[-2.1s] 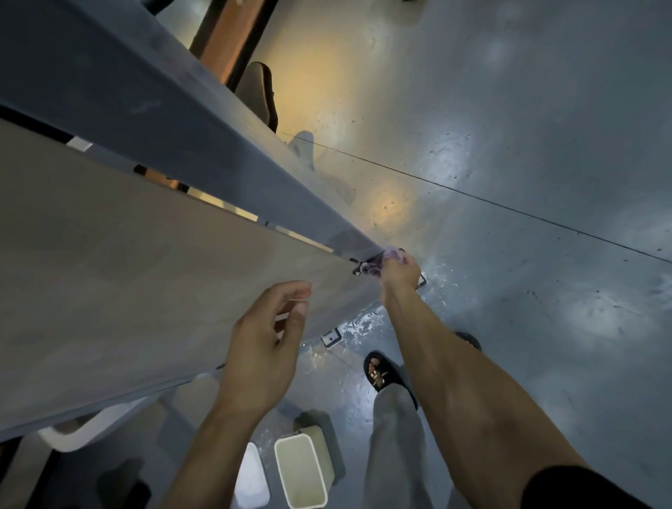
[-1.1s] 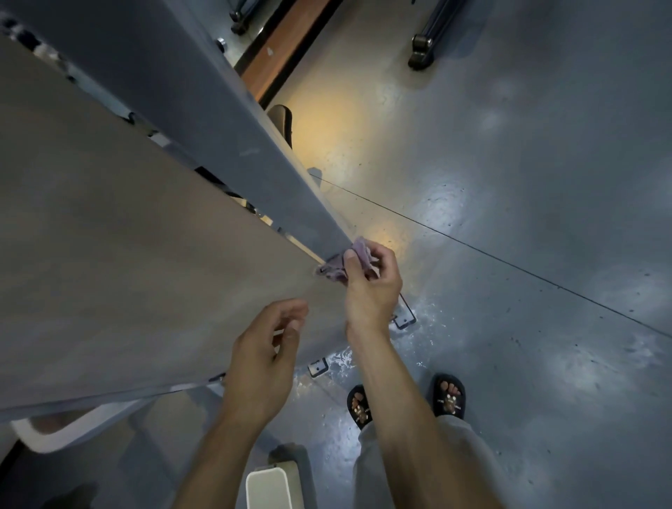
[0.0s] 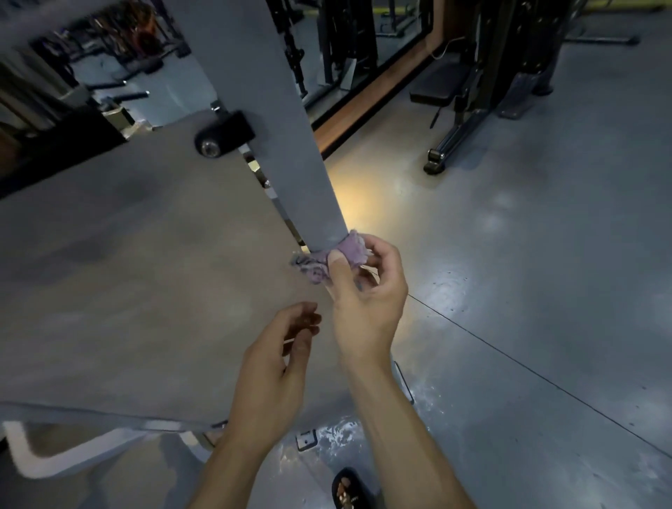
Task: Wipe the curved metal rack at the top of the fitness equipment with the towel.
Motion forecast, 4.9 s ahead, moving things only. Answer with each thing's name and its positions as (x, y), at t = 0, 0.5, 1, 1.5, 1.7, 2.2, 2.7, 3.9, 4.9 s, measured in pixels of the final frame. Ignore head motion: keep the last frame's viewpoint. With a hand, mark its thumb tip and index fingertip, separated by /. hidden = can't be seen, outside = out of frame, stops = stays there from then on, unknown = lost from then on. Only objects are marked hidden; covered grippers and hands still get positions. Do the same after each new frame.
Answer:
small purple towel: (334, 258) (313, 220) (297, 191) (297, 170) (275, 137) (221, 66) outside outside hidden
left hand: (302, 330)/(316, 310) (286, 302)/(299, 280) (264, 273)/(277, 251) (219, 235)/(240, 200) (212, 235)/(227, 196) (187, 187)/(198, 131) (175, 145)/(188, 96) (148, 136)/(172, 104) outside
right hand: (335, 255)/(352, 239) (322, 223)/(340, 205) (311, 185)/(328, 169) (300, 162)/(315, 143) (278, 120)/(294, 99) (229, 26)/(244, 4) outside outside unknown

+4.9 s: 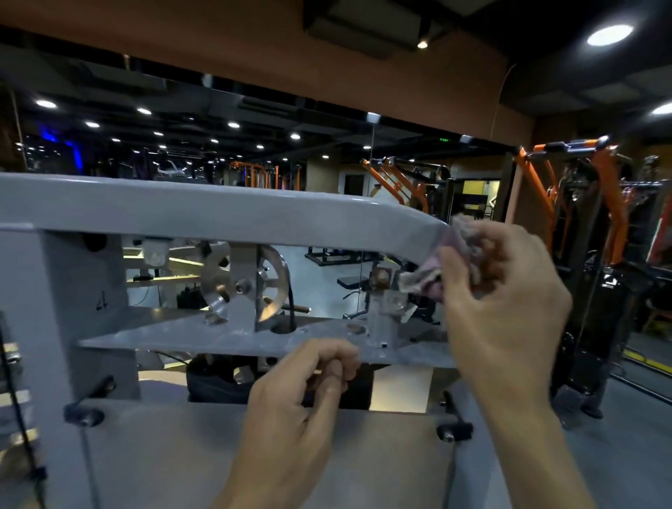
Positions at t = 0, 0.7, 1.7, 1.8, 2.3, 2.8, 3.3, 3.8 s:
small purple towel: (439, 262) (358, 232) (315, 227) (234, 210) (174, 196) (97, 194) (78, 199) outside
left hand: (329, 373)/(359, 361) (193, 327)/(210, 319) (98, 323)/(127, 319) (97, 322)/(126, 319) (65, 325)/(92, 324) (50, 333)/(62, 333) (43, 326)/(37, 335) (49, 334)/outside
right hand: (441, 249)/(460, 220) (358, 228)/(374, 199) (314, 216)/(330, 196) (227, 201)/(240, 181) (165, 198)/(180, 182) (95, 199)/(95, 178) (75, 200)/(77, 177) outside

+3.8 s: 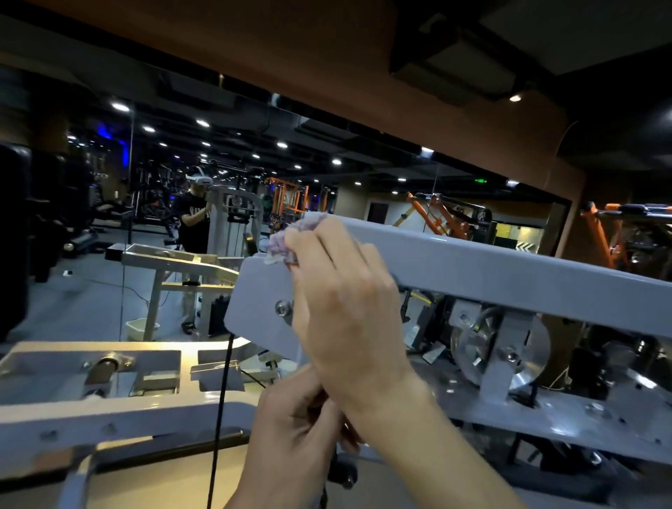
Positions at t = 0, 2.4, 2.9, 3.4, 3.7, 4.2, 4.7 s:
small purple towel: (292, 238) hidden hidden (269, 247) (267, 182) (260, 199) (263, 240)

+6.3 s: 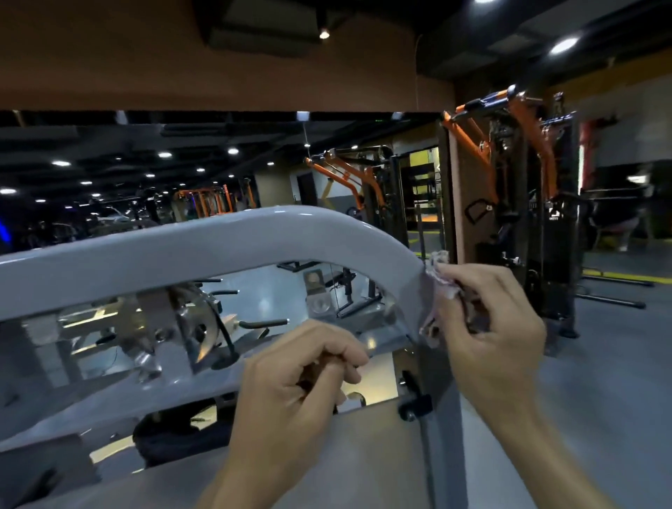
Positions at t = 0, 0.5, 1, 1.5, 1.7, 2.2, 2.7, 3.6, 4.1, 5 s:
small purple towel: (441, 292) (486, 352) (472, 359) (459, 364) (451, 339) (473, 401) (474, 432) (479, 480) (462, 395) (448, 308)
left hand: (331, 356)/(366, 362) (379, 359)/(404, 374) (380, 354)/(383, 354) (381, 361)/(419, 347) (379, 361)/(417, 346) (390, 376)/(425, 353) (402, 396)/(428, 372) (404, 394)/(426, 383) (406, 399)/(424, 392) (411, 388)/(425, 384)
right hand: (447, 284)/(444, 264) (489, 337)/(484, 322) unknown

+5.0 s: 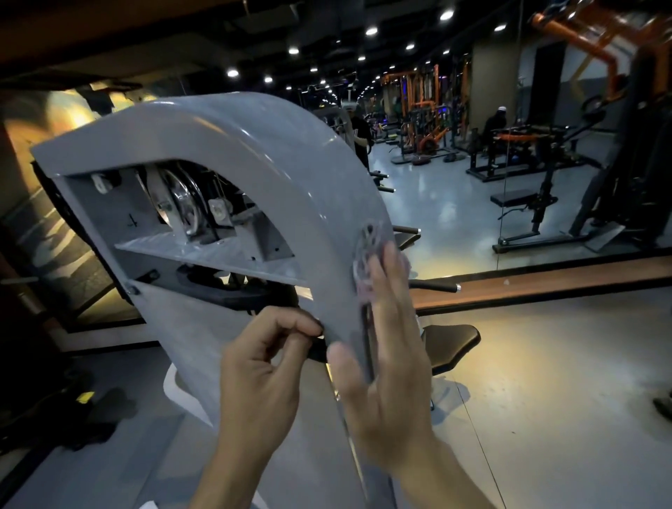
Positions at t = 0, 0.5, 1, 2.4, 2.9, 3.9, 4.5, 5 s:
small purple towel: (373, 260) (347, 197) (321, 189) (369, 210) (364, 219) (325, 156) (288, 116) (298, 116)
left hand: (303, 327)/(316, 331) (305, 321)/(316, 341) (306, 318)/(315, 332) (310, 323)/(316, 329) (300, 331)/(317, 332) (240, 201)/(230, 143) (233, 200)/(227, 142) (227, 199)/(224, 143)
right hand: (337, 329)/(378, 255) (313, 274)/(350, 191) (297, 275)/(326, 187) (364, 260)/(368, 198) (354, 255)/(353, 206) (349, 182)/(319, 162) (303, 138)/(280, 98) (300, 123)/(275, 112)

